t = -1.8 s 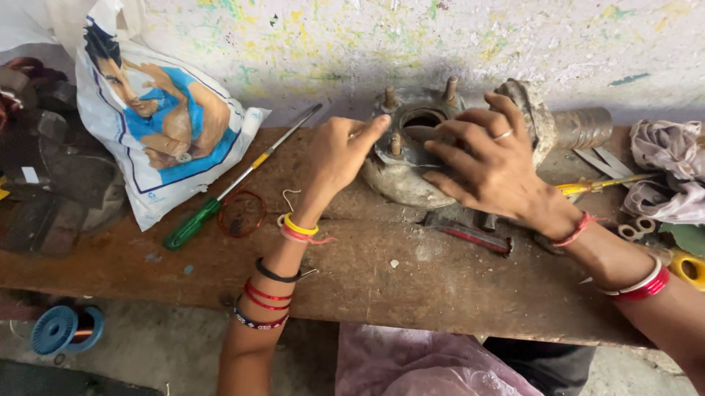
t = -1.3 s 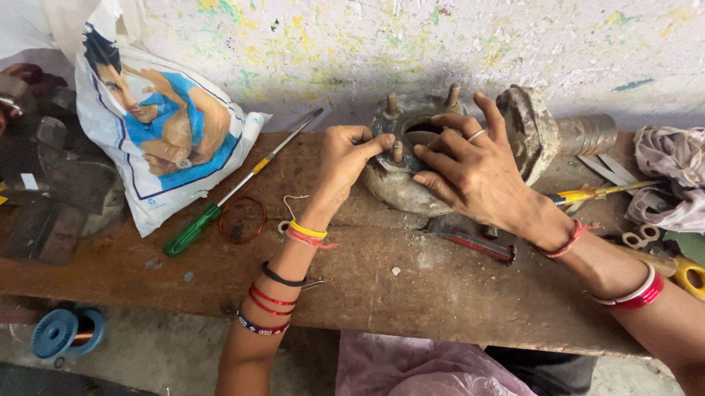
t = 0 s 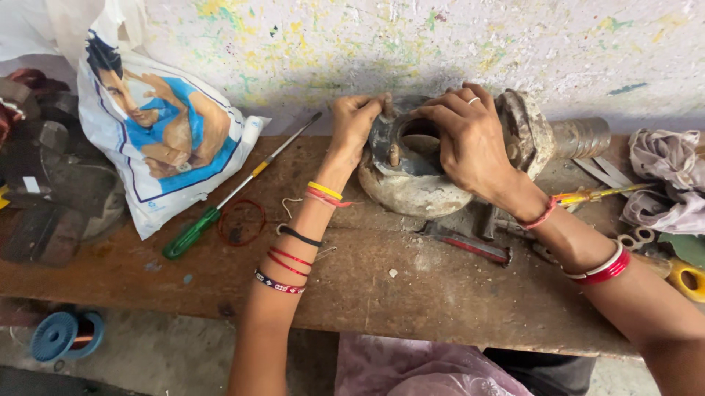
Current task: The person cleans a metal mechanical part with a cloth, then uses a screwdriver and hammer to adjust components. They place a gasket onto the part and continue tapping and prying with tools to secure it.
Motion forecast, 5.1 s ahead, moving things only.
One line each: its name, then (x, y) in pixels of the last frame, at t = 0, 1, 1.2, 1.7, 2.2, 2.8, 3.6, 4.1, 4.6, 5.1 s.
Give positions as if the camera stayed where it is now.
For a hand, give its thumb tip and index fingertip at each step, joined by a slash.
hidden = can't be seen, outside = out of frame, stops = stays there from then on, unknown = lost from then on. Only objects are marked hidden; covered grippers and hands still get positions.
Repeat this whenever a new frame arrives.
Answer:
small hammer with wooden handle: (556, 239) (556, 239) (556, 239) (556, 239) (556, 239) (556, 239) (592, 222) (494, 98) (476, 99) (464, 102)
left hand: (386, 98)/(391, 110) (381, 101)/(386, 109) (380, 102)/(386, 105) (379, 104)/(386, 108) (377, 104)/(380, 120) (379, 128)/(363, 141) (382, 143)/(373, 151) (374, 130)/(375, 138) (369, 132)/(371, 135) (369, 135)/(364, 143)
right hand: (446, 126)/(419, 116) (489, 120)/(446, 85) (497, 128)/(447, 88) (480, 125)/(428, 84) (489, 138)/(431, 97) (566, 212)/(563, 208) (563, 236)/(561, 212) (463, 115)/(449, 99) (424, 111)/(406, 95) (424, 111)/(407, 93)

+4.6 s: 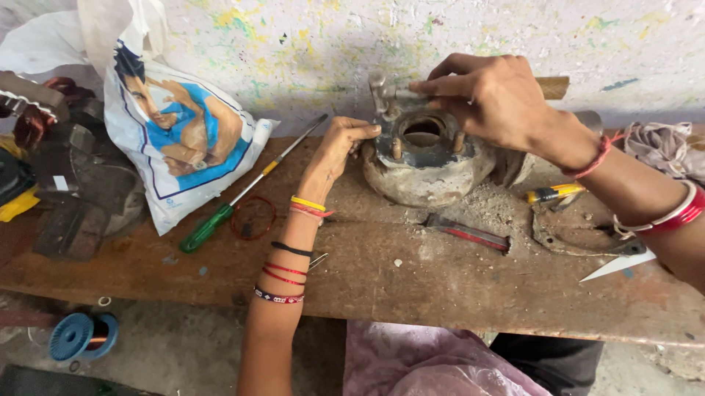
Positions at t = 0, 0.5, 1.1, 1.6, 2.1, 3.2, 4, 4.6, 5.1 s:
small hammer with wooden handle: (471, 93) (461, 98) (464, 102) (489, 77) (481, 92) (460, 87) (475, 102) (486, 109) (495, 102)
left hand: (374, 129)/(376, 131) (374, 131)/(369, 139) (369, 128)/(363, 140) (379, 112)/(381, 120) (375, 112)/(376, 119) stops
right hand: (425, 104)/(408, 90) (425, 105)/(409, 89) (428, 114)/(418, 101) (446, 68)/(440, 54) (442, 82)/(433, 71) (425, 84)/(413, 66) (441, 100)/(426, 91) (451, 112)/(438, 101) (459, 109)/(445, 98)

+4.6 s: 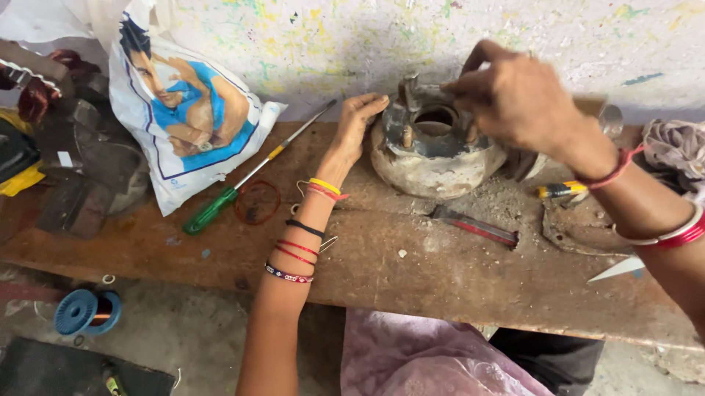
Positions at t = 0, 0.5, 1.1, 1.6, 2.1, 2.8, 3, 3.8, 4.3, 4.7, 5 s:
small hammer with wooden handle: (501, 99) (511, 92) (493, 104) (499, 104) (533, 96) (575, 108) (579, 112) (569, 89) (578, 97) (583, 103) (534, 69)
right hand: (465, 102)/(451, 90) (472, 99)/(459, 86) (461, 105)/(444, 95) (463, 105)/(452, 91) (492, 94)/(479, 87) (524, 101)/(517, 92) (529, 106)/(522, 96) (521, 78)/(514, 71) (531, 79)/(526, 70) (519, 96)/(511, 85) (481, 67)/(476, 57)

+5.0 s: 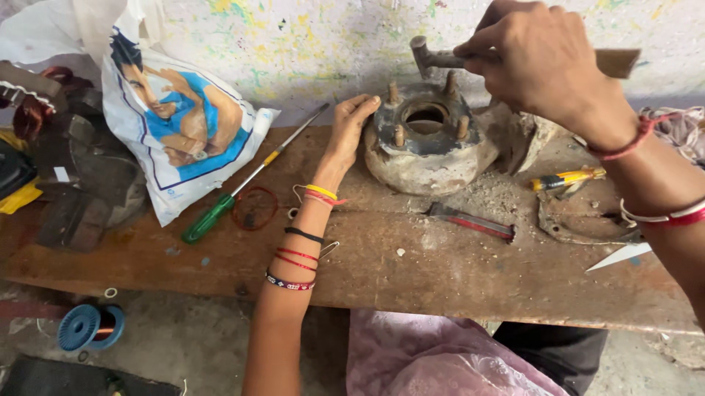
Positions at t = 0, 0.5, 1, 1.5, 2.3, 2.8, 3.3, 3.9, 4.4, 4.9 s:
small hammer with wooden handle: (523, 62) (515, 91) (583, 134) (582, 129) (585, 143) (563, 154) (552, 155) (563, 129) (553, 148) (511, 164)
right hand: (471, 62)/(466, 52) (470, 76)/(462, 73) (532, 123)/(529, 108) (542, 120)/(534, 105) (544, 140)/(540, 120) (514, 150)/(510, 134) (510, 145)/(504, 136) (520, 113)/(519, 99) (481, 137)/(478, 123) (457, 157)/(453, 139)

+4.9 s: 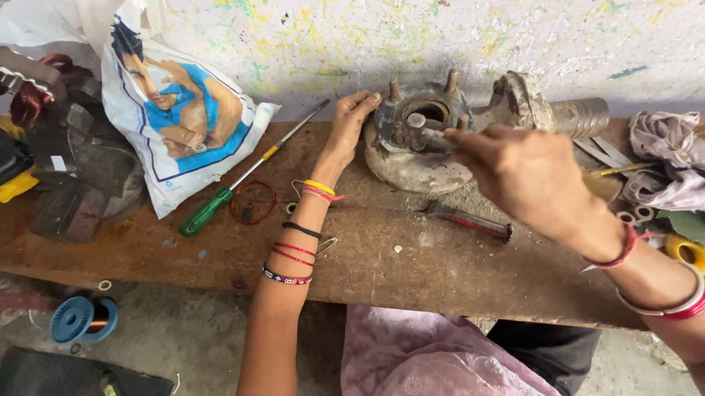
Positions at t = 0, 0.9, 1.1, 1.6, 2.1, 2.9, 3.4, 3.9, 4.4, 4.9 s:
small hammer with wooden handle: (510, 161) (495, 132) (475, 129) (488, 138) (496, 149) (466, 155) (474, 156) (476, 125) (487, 137) (506, 144)
left hand: (378, 98)/(382, 106) (384, 137)/(375, 150) (386, 140)/(379, 150) (381, 140)/(374, 148) (382, 140)/(375, 149) (365, 110)/(363, 144) (369, 112)/(365, 140) (376, 131)/(366, 143) stops
right hand: (456, 154)/(452, 136) (450, 126)/(450, 103) (428, 118)/(439, 102) (435, 127)/(441, 115) (451, 142)/(453, 129) (421, 153)/(414, 135) (432, 157)/(427, 144) (429, 122)/(425, 103) (444, 117)/(438, 105) (468, 132)/(465, 117)

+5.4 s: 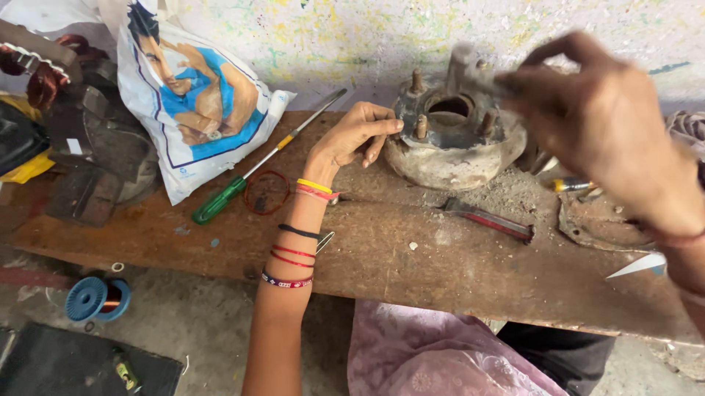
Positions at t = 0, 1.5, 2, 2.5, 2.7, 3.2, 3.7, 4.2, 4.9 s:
small hammer with wooden handle: (567, 119) (587, 92) (645, 123) (634, 220) (614, 224) (597, 219) stops
yellow and black screwdriver: (589, 183) (589, 183) (589, 183) (589, 183) (589, 183) (598, 187) (574, 159) (533, 111) (550, 89)
left hand: (398, 124)/(390, 136) (398, 125)/(393, 135) (388, 106)/(383, 129) (374, 95)/(361, 100) (372, 97)/(362, 81) (362, 99)/(360, 75) (386, 87)/(384, 84) (401, 116)/(401, 105) (400, 128)/(393, 102)
right hand: (513, 99)/(506, 77) (518, 92)/(518, 77) (599, 120)/(610, 89) (601, 219)/(607, 195) (578, 220)/(589, 200) (612, 194)/(591, 178) (661, 121)/(680, 96) (508, 125)/(531, 94) (520, 104)/(521, 102)

